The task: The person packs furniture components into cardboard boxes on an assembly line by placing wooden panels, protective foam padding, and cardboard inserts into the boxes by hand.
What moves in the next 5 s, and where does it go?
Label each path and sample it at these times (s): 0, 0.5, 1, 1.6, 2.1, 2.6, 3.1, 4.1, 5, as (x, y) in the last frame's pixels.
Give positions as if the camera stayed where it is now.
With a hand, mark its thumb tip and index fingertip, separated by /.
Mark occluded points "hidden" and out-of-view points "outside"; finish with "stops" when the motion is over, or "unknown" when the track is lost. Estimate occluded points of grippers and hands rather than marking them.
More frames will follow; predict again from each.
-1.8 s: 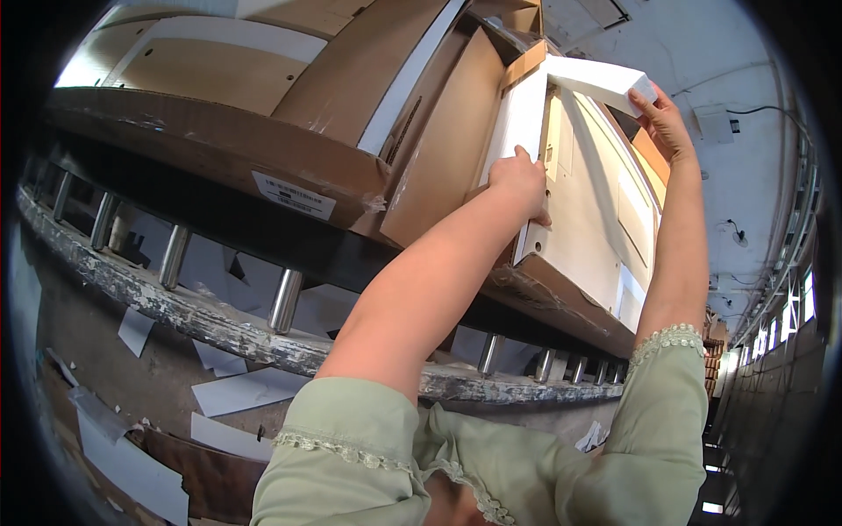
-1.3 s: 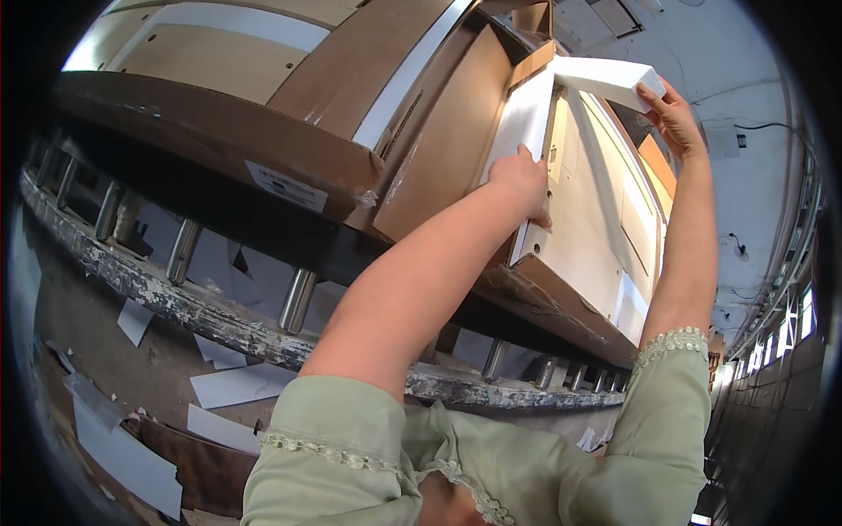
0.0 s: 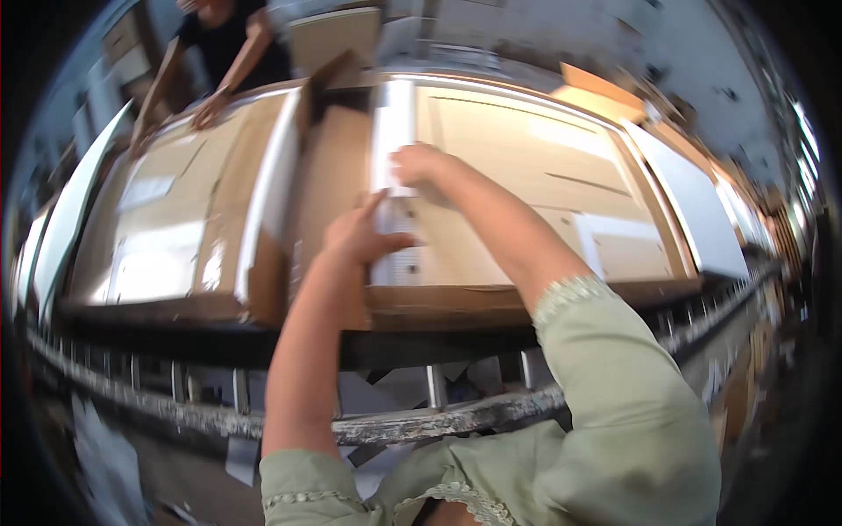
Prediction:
long taped cardboard insert box: (645, 197) (645, 197) (645, 197) (645, 197) (637, 212) (668, 153) (673, 150) (648, 213) (553, 166)
left hand: (412, 245)/(385, 196) (382, 236)/(377, 192) (638, 269)/(635, 250) (648, 308)/(645, 299) (631, 316)/(631, 304) (626, 309)/(619, 299) (614, 291)/(601, 296) (559, 268)/(550, 268) (359, 283)/(345, 270)
right hand: (399, 178)/(398, 172) (643, 231)/(633, 221) (666, 257)/(660, 240) (648, 284)/(633, 248) (654, 270)/(652, 248) (703, 200)/(707, 184) (698, 195)/(699, 183) (651, 253)/(657, 248) (557, 215)/(549, 197)

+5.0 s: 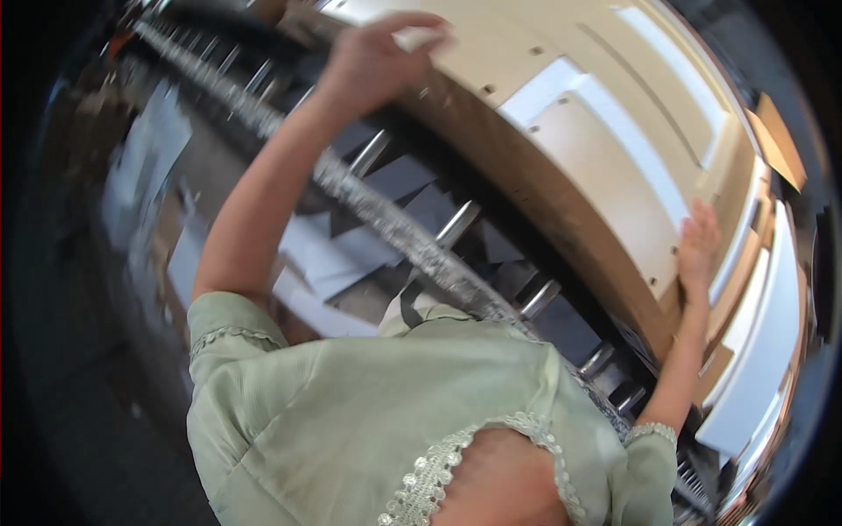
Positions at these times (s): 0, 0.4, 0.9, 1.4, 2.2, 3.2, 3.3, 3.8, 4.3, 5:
framed wooden door panels: (645, 79) (645, 79) (645, 79) (645, 79) (645, 79) (645, 79) (645, 79) (645, 79) (645, 79) outside
left hand: (440, 50)/(440, 36) (302, 135)/(301, 125) outside outside outside outside outside outside outside outside
right hand: (686, 224)/(695, 203) (681, 205)/(690, 183) (691, 205)/(703, 188) outside outside outside outside outside outside outside

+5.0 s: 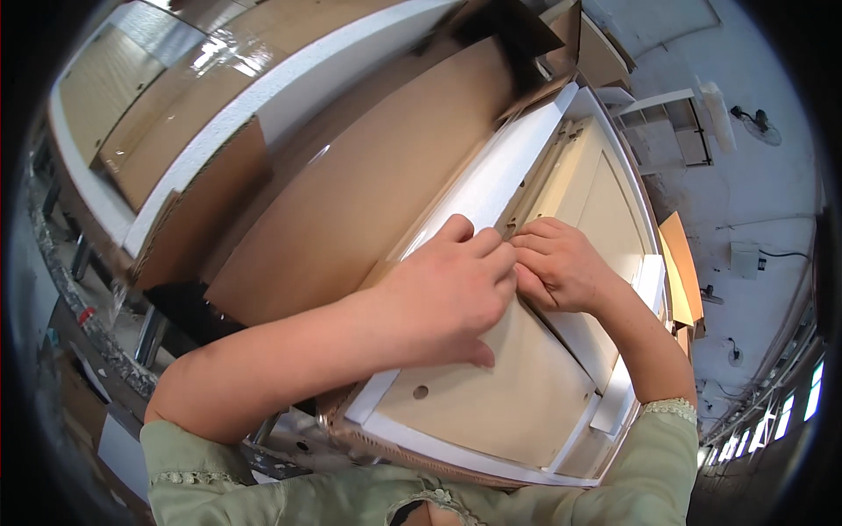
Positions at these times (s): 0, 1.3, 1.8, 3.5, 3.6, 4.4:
framed wooden door panels: (605, 217) (595, 257) (613, 250) (702, 253) (686, 243) (556, 170)
left hand: (479, 349)/(495, 283) (475, 359)/(488, 303) (454, 345)/(479, 280) (397, 325)/(402, 299) (400, 320)/(407, 293) (364, 290)/(361, 210)
right hand: (516, 267)/(516, 261) (505, 310)/(510, 284) (519, 298)/(509, 271) (549, 330)/(552, 289) (551, 321)/(547, 284) (415, 226)/(394, 215)

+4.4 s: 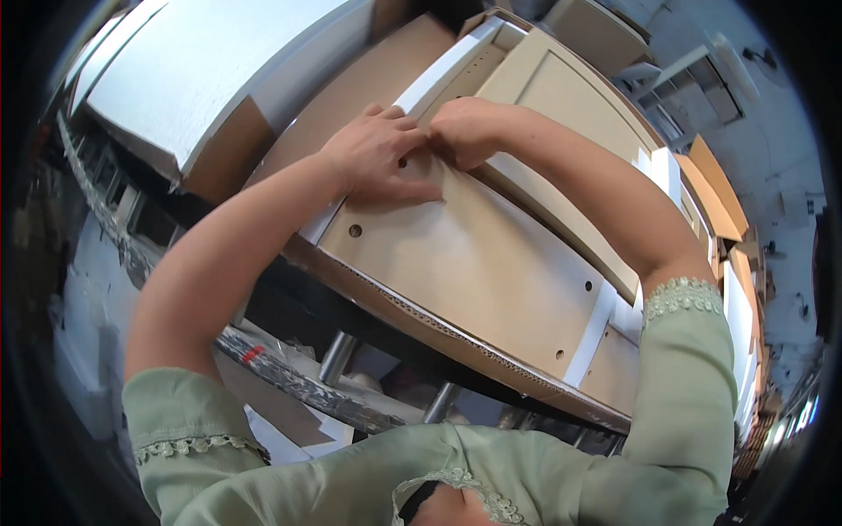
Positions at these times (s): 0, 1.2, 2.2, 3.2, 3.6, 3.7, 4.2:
framed wooden door panels: (585, 131) (514, 80) (449, 19) (423, 15) (409, 36) (417, 22) (419, 23)
left hand: (433, 196)/(422, 149) (387, 181)/(394, 152) (345, 149)/(360, 123) (300, 128)/(320, 99) (288, 122)/(309, 92) (287, 119)/(309, 88) (288, 112)/(310, 77)
right hand: (463, 159)/(448, 158) (450, 139)/(427, 123) (418, 73)/(402, 63) (325, 51)/(334, 46) (316, 65)/(309, 60) (316, 59)/(305, 56) (324, 62)/(309, 56)

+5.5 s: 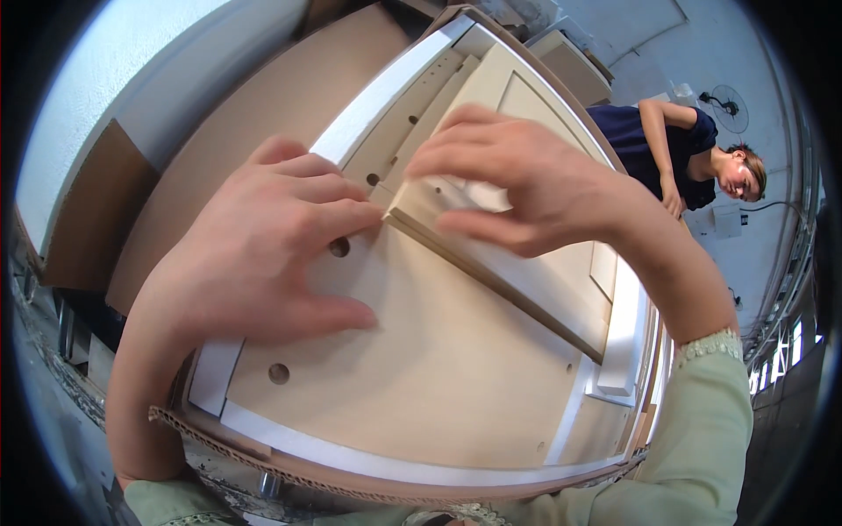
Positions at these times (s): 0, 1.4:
framed wooden door panels: (553, 250) (590, 253)
left hand: (358, 308)/(374, 214) (400, 149)/(359, 90)
right hand: (469, 208)/(438, 176) (615, 370)/(626, 347)

